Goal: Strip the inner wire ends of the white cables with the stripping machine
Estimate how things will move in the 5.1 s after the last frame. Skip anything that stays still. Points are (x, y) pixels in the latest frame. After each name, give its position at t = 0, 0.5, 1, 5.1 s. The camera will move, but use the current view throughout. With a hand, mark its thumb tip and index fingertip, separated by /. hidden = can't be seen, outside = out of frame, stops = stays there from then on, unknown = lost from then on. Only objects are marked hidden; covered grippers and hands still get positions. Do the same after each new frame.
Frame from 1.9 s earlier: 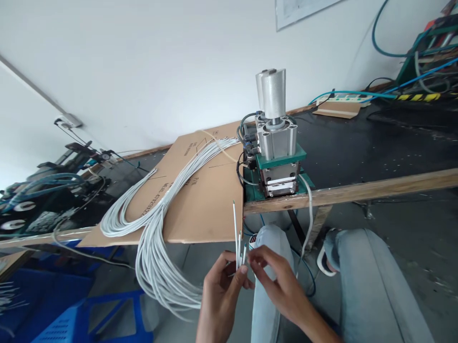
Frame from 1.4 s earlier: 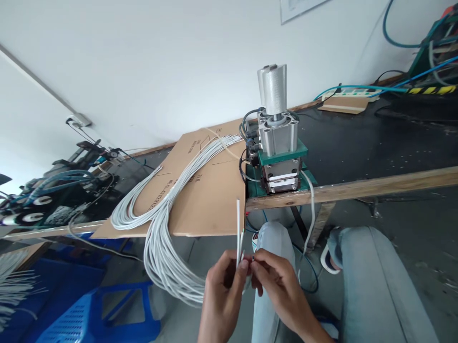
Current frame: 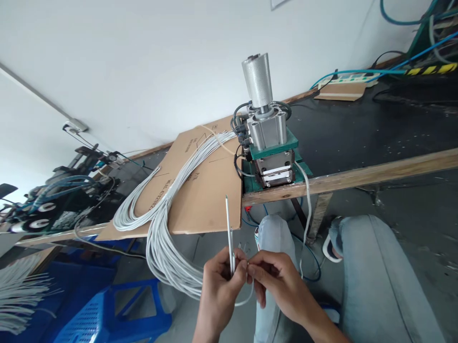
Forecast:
white cable: (251, 276) (249, 276) (250, 276) (271, 196)
right hand: (245, 264)/(249, 283) (242, 268)/(246, 284) (243, 266)/(247, 283) (283, 188)/(270, 185)

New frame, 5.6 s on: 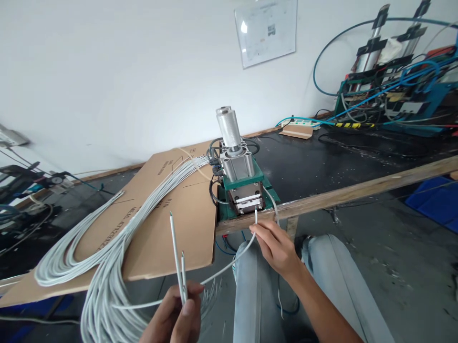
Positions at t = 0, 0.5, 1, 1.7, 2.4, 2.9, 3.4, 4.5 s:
white cable: (253, 238) (231, 286) hidden hidden hidden hidden hidden hidden
white cable: hidden hidden (215, 290) (228, 284) (221, 316) (227, 317) (224, 316) (220, 312)
white cable: hidden (199, 270) (208, 266) (179, 262) (196, 274) (203, 269) (189, 278) (188, 284)
right hand: (260, 232)/(247, 228) (239, 283)/(228, 278) (224, 286)/(215, 287) (231, 272)/(227, 279) (217, 305)/(219, 325) (222, 309)/(224, 330) (220, 304)/(218, 322) (217, 303)/(215, 324)

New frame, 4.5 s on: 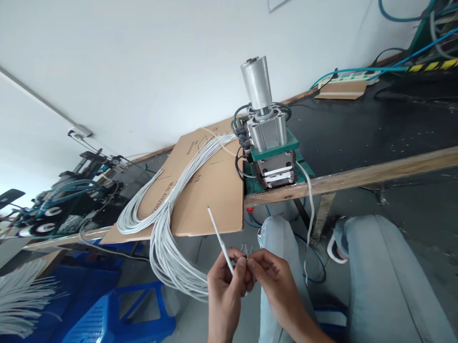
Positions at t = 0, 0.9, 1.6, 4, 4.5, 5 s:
white cable: (250, 266) (266, 254) (272, 200) (277, 202) (280, 231) hidden
white cable: hidden hidden (197, 235) hidden hidden (251, 242)
white cable: (221, 242) (231, 215) (190, 199) hidden hidden (244, 228)
left hand: (245, 253)/(245, 262) (254, 230)/(252, 232) (228, 207)/(234, 215) unknown
right hand: (247, 259)/(246, 274) (273, 254)/(264, 246) (279, 192)/(274, 190) (288, 200)/(275, 197) (289, 236)/(278, 230) (260, 262)/(254, 262)

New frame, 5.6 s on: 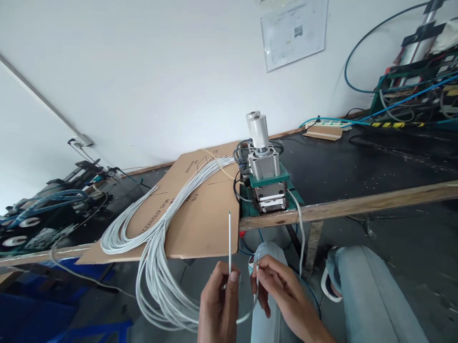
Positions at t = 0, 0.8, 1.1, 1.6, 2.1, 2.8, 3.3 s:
white cable: (258, 282) (255, 289) (258, 294) (247, 301) (255, 294) (247, 297) (259, 292)
white cable: (230, 250) (226, 254) (260, 257) (208, 272) (237, 254) (214, 269) (230, 253)
left hand: (238, 270)/(243, 285) (249, 283)/(252, 293) (246, 294)/(257, 300) (245, 276)/(245, 296) (249, 290)/(251, 299) (245, 271)/(247, 290) (260, 267)/(256, 285)
right hand: (255, 266)/(255, 286) (253, 289)/(262, 306) (258, 294)/(269, 314) (246, 289)/(246, 308) (251, 290)/(258, 310) (247, 285)/(245, 304) (255, 276)/(255, 295)

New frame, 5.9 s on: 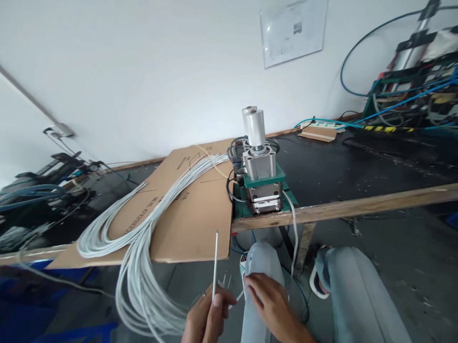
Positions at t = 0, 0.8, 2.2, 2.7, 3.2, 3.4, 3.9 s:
white cable: hidden (238, 286) (244, 308) (247, 321) (245, 319) (247, 322) (248, 317)
right hand: (254, 286)/(243, 279) (238, 266)/(233, 281) (241, 309)/(254, 330) (245, 318)/(260, 337) (245, 322)/outside (244, 319)/outside (246, 303)/(244, 321)

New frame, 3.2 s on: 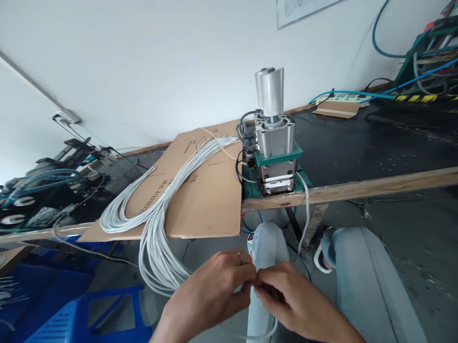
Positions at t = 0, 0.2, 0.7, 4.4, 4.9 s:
left hand: (239, 282)/(251, 299) (243, 283)/(256, 296) (254, 262)/(252, 280) (177, 263)/(127, 260) (175, 256)/(172, 254)
right hand: (256, 290)/(269, 309) (255, 288)/(266, 308) (258, 274)/(255, 290) unknown

